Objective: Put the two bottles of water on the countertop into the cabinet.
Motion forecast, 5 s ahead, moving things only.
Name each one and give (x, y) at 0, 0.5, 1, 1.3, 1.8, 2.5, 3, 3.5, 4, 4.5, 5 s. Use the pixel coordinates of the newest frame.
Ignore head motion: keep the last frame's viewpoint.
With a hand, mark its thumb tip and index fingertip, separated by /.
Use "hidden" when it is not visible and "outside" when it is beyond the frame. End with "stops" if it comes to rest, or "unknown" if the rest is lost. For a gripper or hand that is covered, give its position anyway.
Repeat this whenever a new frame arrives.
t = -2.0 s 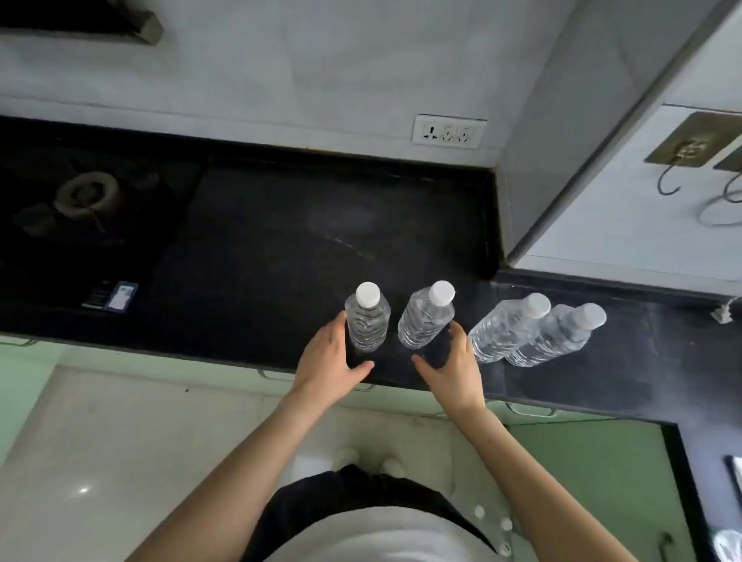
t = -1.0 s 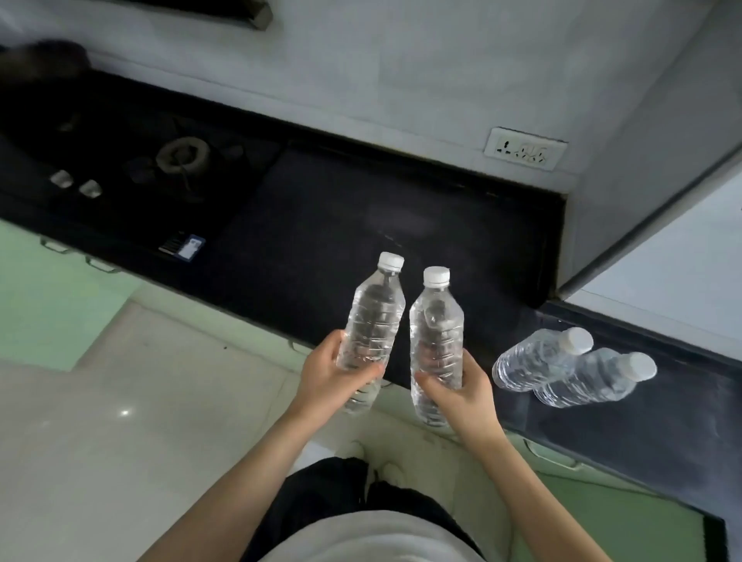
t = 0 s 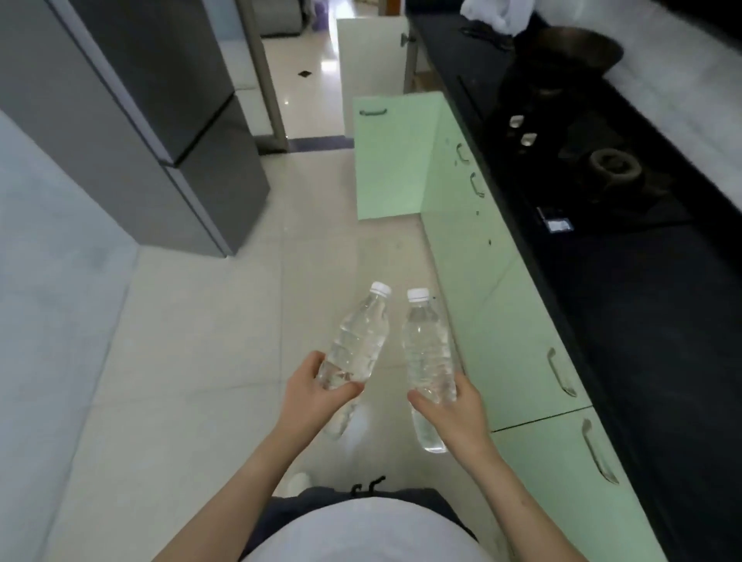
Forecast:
clear water bottle with white cap: (355, 351) (128, 316) (173, 195) (178, 133) (179, 56) outside (326, 3) (371, 47) (393, 133) (408, 143) (408, 145)
clear water bottle with white cap: (429, 366) (226, 304) (240, 181) (246, 121) (233, 59) (316, 4) (351, 16) (382, 57) (400, 141) (411, 151) (412, 151)
left hand: (360, 385)/(336, 382) (150, 342)/(132, 343) (188, 212)/(176, 221) (193, 152)/(179, 152) (189, 71)/(180, 72) (282, 10)/(275, 3) (323, 15)/(322, 11) (366, 54)/(365, 54) (389, 140)/(388, 138) (405, 151)/(406, 149) (406, 151)/(406, 149)
right hand: (409, 395)/(424, 380) (221, 340)/(234, 327) (238, 208)/(248, 204) (242, 141)/(251, 141) (227, 78)/(237, 78) (307, 18)/(317, 20) (343, 26)/(348, 30) (373, 64)/(375, 68) (394, 147)/(397, 148) (406, 156)/(407, 158) (408, 152)/(411, 159)

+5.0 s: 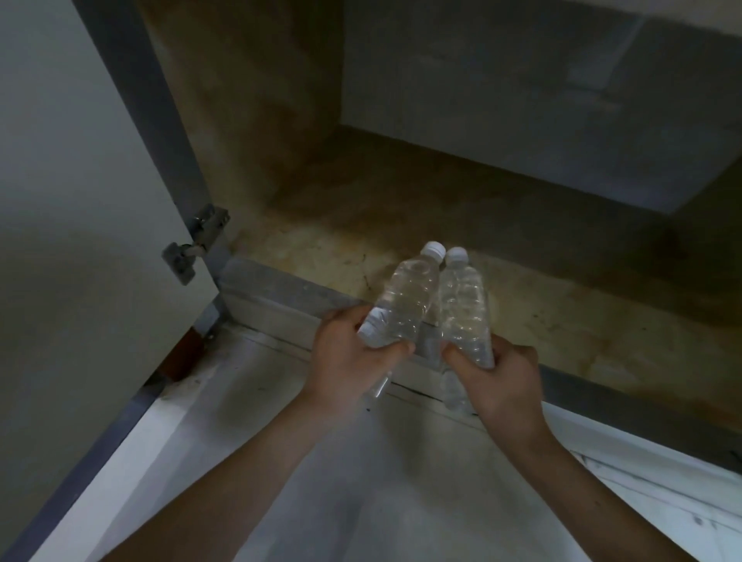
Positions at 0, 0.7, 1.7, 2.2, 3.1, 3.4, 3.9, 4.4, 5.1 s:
clear water bottle with white cap: (400, 313) (400, 315) (415, 263) (424, 251) (424, 251) (424, 251) (424, 251) (424, 251) hidden
clear water bottle with white cap: (463, 324) (456, 323) (458, 275) (472, 265) (472, 265) (472, 265) (472, 265) (472, 265) hidden
left hand: (413, 342)/(398, 333) (399, 369)/(384, 317) (426, 300)/(409, 262) (414, 328)/(395, 286) unknown
right hand: (443, 343)/(452, 347) (441, 389)/(469, 335) (441, 325)/(467, 278) (451, 348)/(473, 317) unknown

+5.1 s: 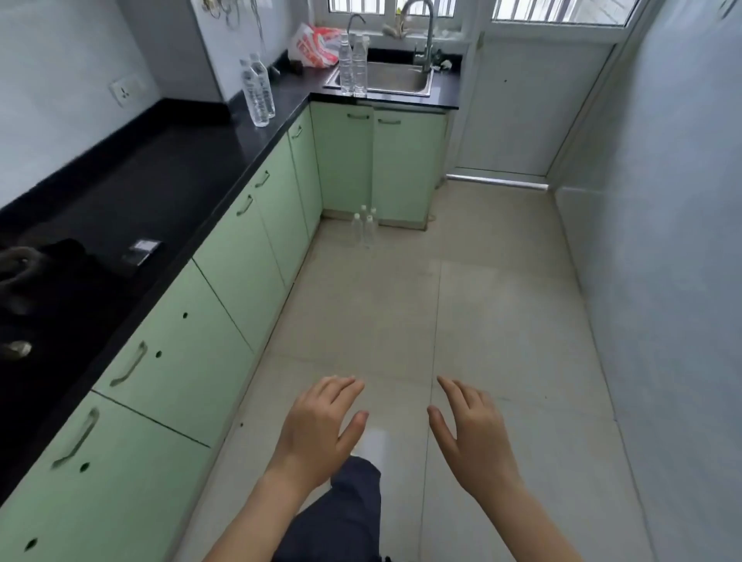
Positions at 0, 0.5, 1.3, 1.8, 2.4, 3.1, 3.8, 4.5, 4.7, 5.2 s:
clear water bottle with white cap: (254, 95) (254, 95) (254, 95) (254, 95) (254, 95) (251, 96) (242, 82) (331, 143) (375, 159) (435, 225)
clear water bottle with white cap: (264, 88) (264, 88) (264, 88) (264, 88) (264, 88) (261, 94) (241, 74) (298, 139) (331, 159) (379, 232)
left hand: (362, 410)/(361, 388) (339, 194)/(341, 191) (323, 108)/(319, 114) (269, 89)/(264, 95) (260, 104)/(240, 105) (265, 103)/(247, 104) (258, 93)/(251, 95) (335, 146)/(340, 157) (374, 163)/(383, 172) (423, 223)/(440, 233)
right hand: (434, 408)/(439, 385) (394, 203)/(402, 198) (356, 100)/(355, 101) (299, 83)/(300, 83) (276, 91)/(271, 85) (270, 103)/(262, 100) (258, 84)/(251, 81) (315, 140)/(304, 142) (345, 158)/(334, 162) (381, 222)/(375, 229)

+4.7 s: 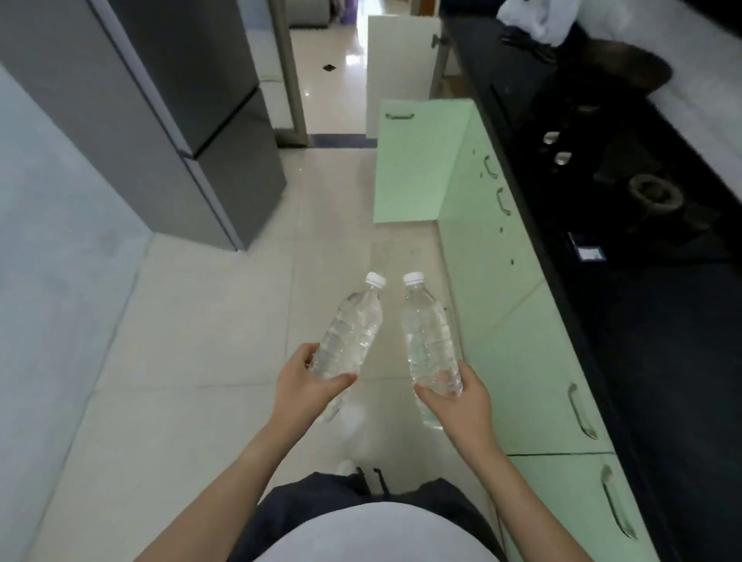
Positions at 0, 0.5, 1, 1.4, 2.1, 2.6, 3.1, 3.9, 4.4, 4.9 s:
clear water bottle with white cap: (347, 341) (247, 254) (223, 124) (222, 63) (308, 2) (370, 4) (409, 39) (424, 165) (436, 172) (438, 172)
clear water bottle with white cap: (430, 348) (315, 234) (296, 117) (297, 67) (355, 8) (401, 14) (420, 42) (430, 177) stops
left hand: (355, 375)/(333, 355) (265, 281)/(243, 274) (238, 149)/(218, 144) (232, 83)/(218, 80) (311, 18)/(303, 13) (366, 13)/(363, 12) (402, 44)/(401, 43) (417, 167)/(418, 163) (428, 171)/(429, 170) (429, 169)/(433, 168)
right hand: (417, 390)/(430, 368) (321, 270)/(325, 252) (295, 143)/(305, 136) (290, 89)/(301, 86) (345, 25)/(356, 24) (388, 26)/(397, 29) (406, 56)/(413, 56) (421, 180)/(427, 184) (427, 179)/(431, 182) (426, 178)/(433, 182)

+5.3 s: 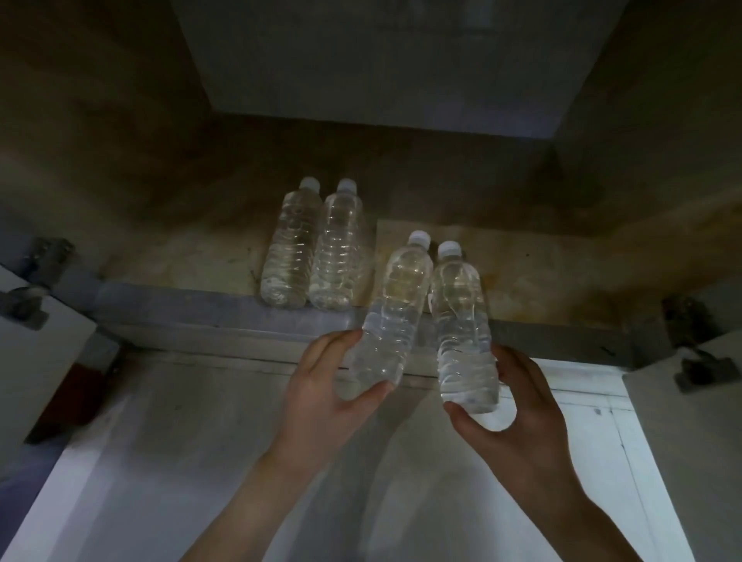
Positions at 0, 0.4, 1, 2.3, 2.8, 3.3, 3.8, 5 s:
clear water bottle with white cap: (393, 313) (391, 278) (385, 259) (398, 188) (398, 188) (398, 188) hidden hidden
clear water bottle with white cap: (463, 328) (444, 287) (429, 263) (456, 226) (456, 226) (456, 226) hidden hidden
left hand: (389, 379)/(365, 331) (403, 333)/(374, 292) (391, 308)/(365, 265) unknown
right hand: (442, 412)/(481, 350) (427, 350)/(454, 298) (406, 313)/(440, 269) unknown

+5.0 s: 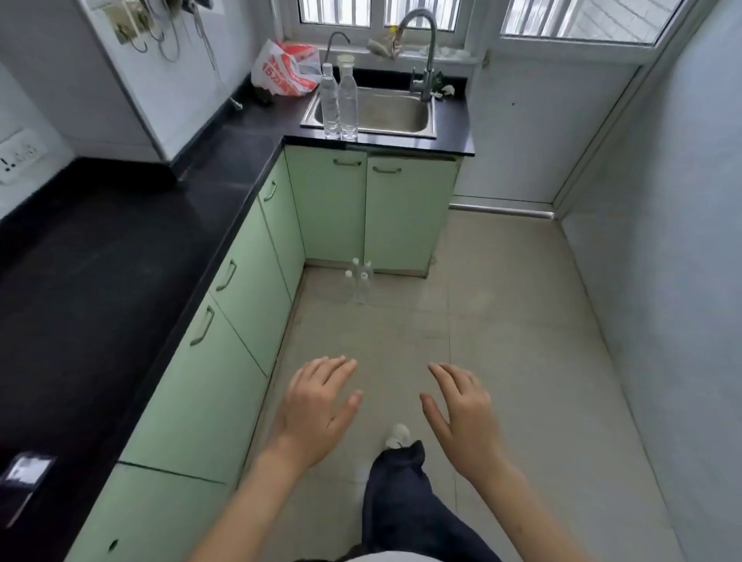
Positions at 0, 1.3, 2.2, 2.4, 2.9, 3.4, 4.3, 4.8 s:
clear water bottle with white cap: (330, 102) (330, 102) (328, 108) (328, 104) (310, 75) (289, 113) (351, 122) (493, 222)
clear water bottle with white cap: (348, 103) (348, 103) (349, 106) (349, 106) (343, 74) (319, 106) (338, 112) (440, 203)
left hand: (356, 389)/(351, 367) (326, 109)/(324, 113) (337, 121)/(323, 111) (339, 118)/(330, 105) (327, 88)/(314, 80) (303, 125)/(292, 122) (359, 119)/(354, 148) (490, 209)/(489, 245)
right hand: (426, 394)/(431, 371) (362, 112)/(367, 114) (344, 118)/(347, 107) (346, 118)/(347, 111) (342, 87)/(344, 81) (322, 114)/(324, 115) (352, 113)/(348, 123) (451, 201)/(445, 207)

